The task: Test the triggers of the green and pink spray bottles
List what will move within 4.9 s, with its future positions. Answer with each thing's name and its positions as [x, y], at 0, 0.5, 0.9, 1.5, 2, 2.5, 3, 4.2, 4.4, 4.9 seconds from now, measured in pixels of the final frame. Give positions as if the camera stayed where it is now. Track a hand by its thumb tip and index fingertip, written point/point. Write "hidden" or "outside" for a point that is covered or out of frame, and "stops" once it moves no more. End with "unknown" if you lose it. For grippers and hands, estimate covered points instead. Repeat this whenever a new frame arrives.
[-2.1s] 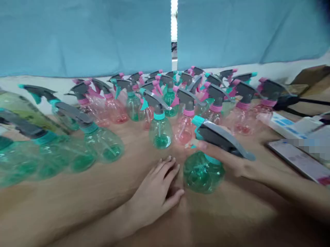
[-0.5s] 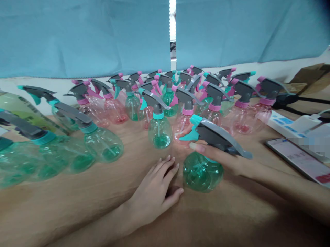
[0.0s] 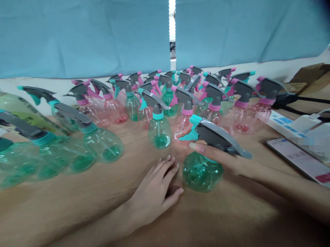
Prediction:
right hand: [190, 149]/[186, 139] [189, 149]/[187, 140] [189, 148]/[193, 144] [191, 149]/[187, 141] [192, 149]/[184, 141] [186, 148]/[178, 137] [186, 149]/[177, 137] [187, 146]/[185, 145] [189, 145]/[206, 151] [184, 152]/[186, 142]

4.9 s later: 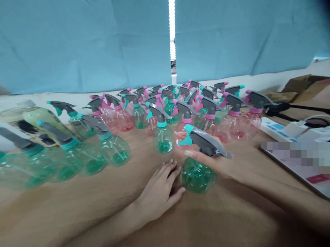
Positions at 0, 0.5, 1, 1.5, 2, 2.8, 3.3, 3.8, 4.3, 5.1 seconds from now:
green spray bottle: [200, 165] [199, 167] [146, 155] [139, 142] [139, 138] stops
green spray bottle: [163, 132] [163, 132] [163, 132] [163, 132] [163, 132] [161, 137] [169, 160] [188, 181] [199, 174] [199, 163]
left hand: [184, 190]/[182, 170] [176, 194]/[176, 174] [134, 210]/[141, 208] [135, 206]/[141, 199] [132, 203]/[139, 197] [129, 198]/[134, 191] [152, 192]/[148, 170] [192, 208]/[181, 168] [207, 206]/[192, 163] [186, 191]/[184, 165]
right hand: [184, 153]/[186, 146] [195, 173]/[193, 145] [133, 164]/[145, 151] [128, 144]/[139, 137] [147, 147]/[150, 141] [154, 138]/[166, 132] [162, 169]/[175, 154] [181, 188]/[190, 170] [187, 157]/[185, 152] [189, 149]/[180, 150]

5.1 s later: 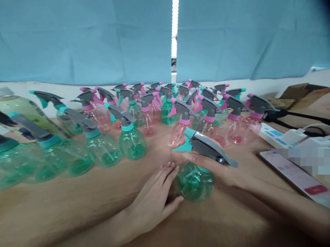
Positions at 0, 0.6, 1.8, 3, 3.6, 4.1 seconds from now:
left hand: [180, 198]/[179, 169] [181, 198]/[180, 171] [182, 199]/[181, 175] stops
right hand: [186, 155]/[176, 155] [187, 153]/[199, 158] [189, 158]/[182, 155] [188, 156]/[197, 164] [188, 156]/[186, 153] [192, 152]/[194, 158]

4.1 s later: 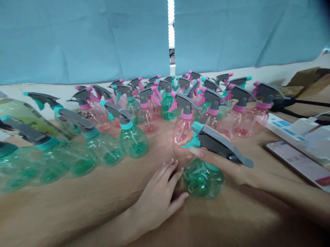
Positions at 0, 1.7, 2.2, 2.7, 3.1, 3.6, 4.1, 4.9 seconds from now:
right hand: [195, 149]/[198, 155] [190, 154]/[184, 142] [191, 158]/[182, 141] [191, 154]/[178, 143] [192, 154]/[181, 149] [192, 153]/[196, 164] [195, 150]/[190, 150] [194, 151]/[187, 148]

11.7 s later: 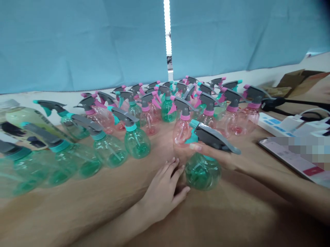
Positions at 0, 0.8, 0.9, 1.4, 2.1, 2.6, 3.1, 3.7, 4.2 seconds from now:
green spray bottle: [204, 162] [202, 162] [202, 162] [167, 143] [159, 131] stops
pink spray bottle: [183, 126] [183, 126] [183, 126] [183, 126] [183, 126] [183, 126] [183, 125] [194, 145] [214, 177]
left hand: [188, 190]/[185, 169] [185, 188]/[182, 169] [181, 188]/[181, 173] [173, 202]/[180, 199] [172, 200]/[181, 195] [170, 196]/[179, 190] [167, 194]/[179, 192] [175, 186]/[174, 168] [220, 200]/[198, 160]
right hand: [190, 148]/[185, 147] [205, 173]/[208, 149] [206, 173]/[210, 155] [165, 150]/[170, 134] [157, 136]/[161, 120] [179, 138]/[176, 129] [181, 126]/[188, 114] [189, 150]/[198, 141] [219, 182]/[217, 163]

